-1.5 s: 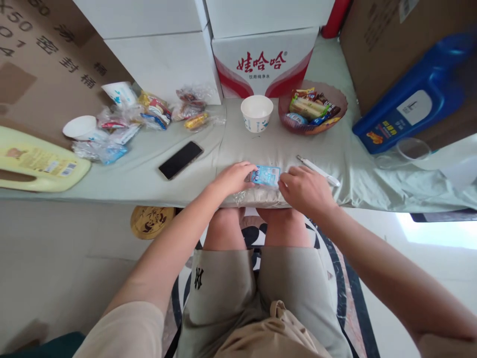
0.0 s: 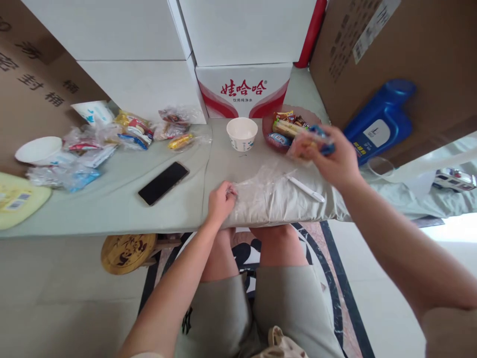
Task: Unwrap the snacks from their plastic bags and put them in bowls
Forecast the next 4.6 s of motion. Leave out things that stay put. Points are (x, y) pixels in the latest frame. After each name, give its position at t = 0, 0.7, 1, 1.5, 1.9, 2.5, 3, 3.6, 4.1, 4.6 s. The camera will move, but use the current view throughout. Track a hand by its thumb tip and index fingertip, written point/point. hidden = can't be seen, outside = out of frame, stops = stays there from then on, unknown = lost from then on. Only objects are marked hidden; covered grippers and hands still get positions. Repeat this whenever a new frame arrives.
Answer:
small blue snack packet: (321, 140) (284, 127) hidden hidden hidden hidden hidden hidden hidden hidden
clear plastic wrap: (257, 193) (254, 189) (254, 190) (253, 203) (253, 205) (252, 202) (253, 203) (250, 203) (247, 207) (255, 215)
left hand: (229, 196)/(233, 192) (228, 197)/(232, 194) (227, 196)/(232, 194) (232, 192)/(234, 183) (232, 187)/(232, 185) (238, 210)/(239, 198) (219, 213)/(217, 213) (213, 190)/(211, 197) (206, 210)/(210, 201) (237, 216)/(241, 212)
right hand: (304, 148)/(302, 129) (285, 130)/(284, 118) (281, 131)/(284, 113) (288, 204)/(277, 198) (285, 216)/(273, 207) (276, 217)/(273, 215) (294, 218)/(303, 220) (289, 194)/(287, 184) (286, 201)/(280, 187) (285, 213)/(276, 197)

